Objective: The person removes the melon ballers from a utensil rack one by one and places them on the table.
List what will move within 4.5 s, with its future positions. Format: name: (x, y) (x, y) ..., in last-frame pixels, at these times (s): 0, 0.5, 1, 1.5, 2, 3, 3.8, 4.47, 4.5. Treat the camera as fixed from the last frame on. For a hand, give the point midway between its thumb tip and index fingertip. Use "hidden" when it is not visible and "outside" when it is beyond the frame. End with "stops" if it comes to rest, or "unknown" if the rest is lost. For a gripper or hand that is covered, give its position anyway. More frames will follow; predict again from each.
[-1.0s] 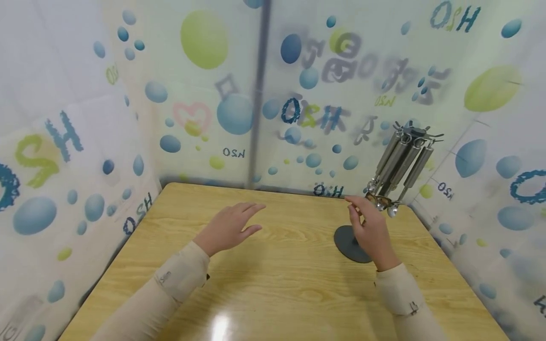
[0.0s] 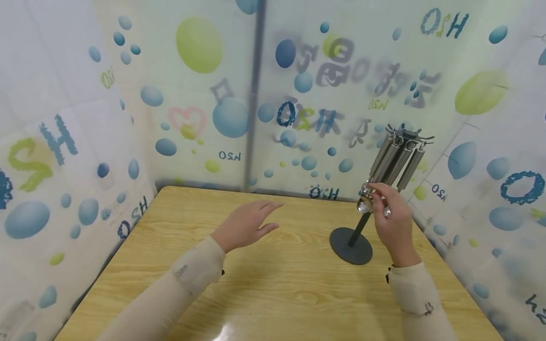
left hand: (277, 215) (295, 211) (312, 207) (320, 208) (327, 208) (333, 210) (354, 202) (363, 185) (363, 185)
right hand: (369, 190) (384, 187) (398, 182) (418, 169) (434, 150) (417, 135) stops

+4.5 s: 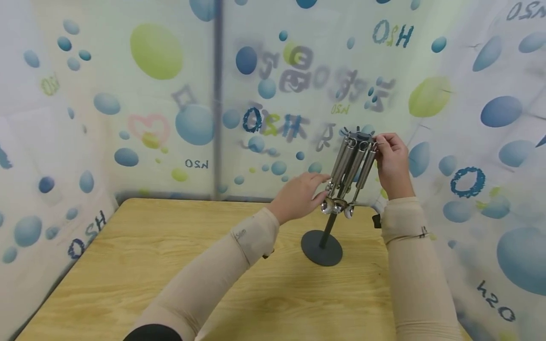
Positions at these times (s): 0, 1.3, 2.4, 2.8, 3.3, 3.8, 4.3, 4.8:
large steel melon baller: (340, 173) (341, 173) (340, 175) (341, 175) (338, 177) (336, 177) (332, 178) (326, 179)
left hand: (326, 186) (336, 170) (340, 167) (341, 164) (340, 163) (340, 162) (335, 163) (328, 165)

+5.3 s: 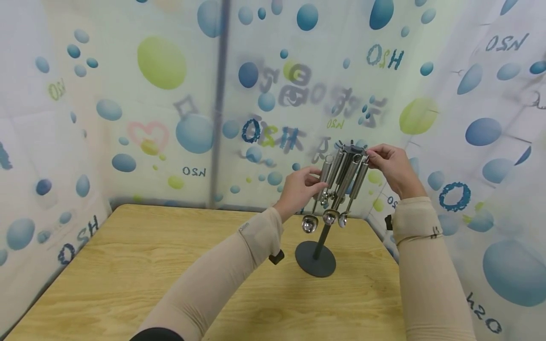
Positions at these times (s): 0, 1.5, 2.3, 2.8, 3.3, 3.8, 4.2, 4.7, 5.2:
large steel melon baller: (320, 189) (309, 202) (304, 210) (300, 215) (296, 221) (293, 226) (292, 229) (289, 235) (291, 240)
left hand: (322, 179) (309, 191) (305, 199) (300, 201) (295, 207) (292, 211) (290, 214) (287, 220) (288, 226)

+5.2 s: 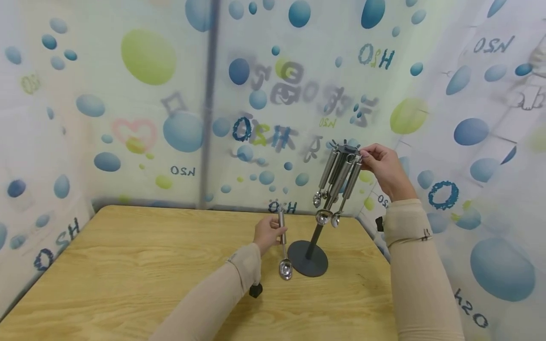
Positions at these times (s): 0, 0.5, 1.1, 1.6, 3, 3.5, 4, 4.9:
large steel melon baller: (283, 241) (287, 244) (285, 248) (282, 247) (296, 273) stops
left hand: (280, 226) (281, 235) (280, 240) (279, 242) (281, 226) (301, 209) (323, 190) (338, 181)

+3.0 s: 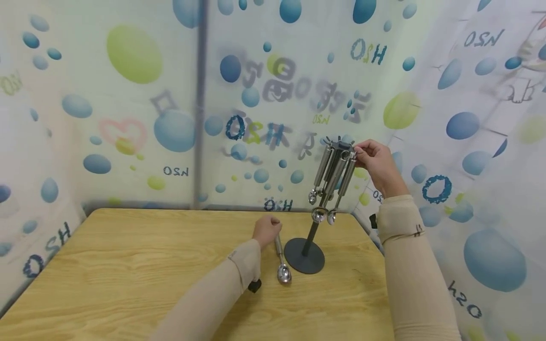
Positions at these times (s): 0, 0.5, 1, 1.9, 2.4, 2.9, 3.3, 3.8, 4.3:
steel melon baller: (332, 185) (332, 185) (332, 185) (332, 186) (332, 189) (333, 190) (332, 191) (330, 196) (326, 198)
left hand: (277, 224) (296, 207) (317, 188) (332, 178) (336, 179) (337, 180) (337, 181) (334, 184) (329, 185)

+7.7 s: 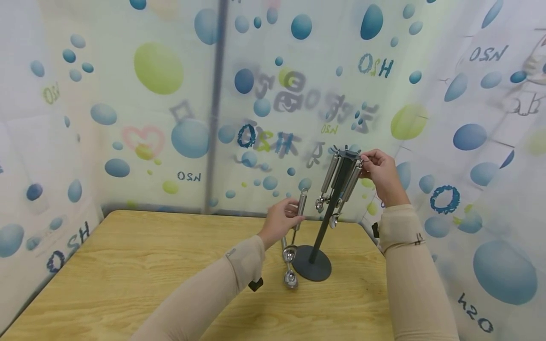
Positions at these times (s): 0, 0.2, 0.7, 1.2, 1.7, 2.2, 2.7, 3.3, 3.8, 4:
steel melon baller: (297, 222) (294, 223) (286, 227) (278, 233) (274, 242) (275, 248) (274, 252) (275, 254) stops
left hand: (299, 212) (295, 212) (286, 216) (277, 221) (271, 228) (270, 235) (271, 238) (272, 243) (272, 245) (272, 247)

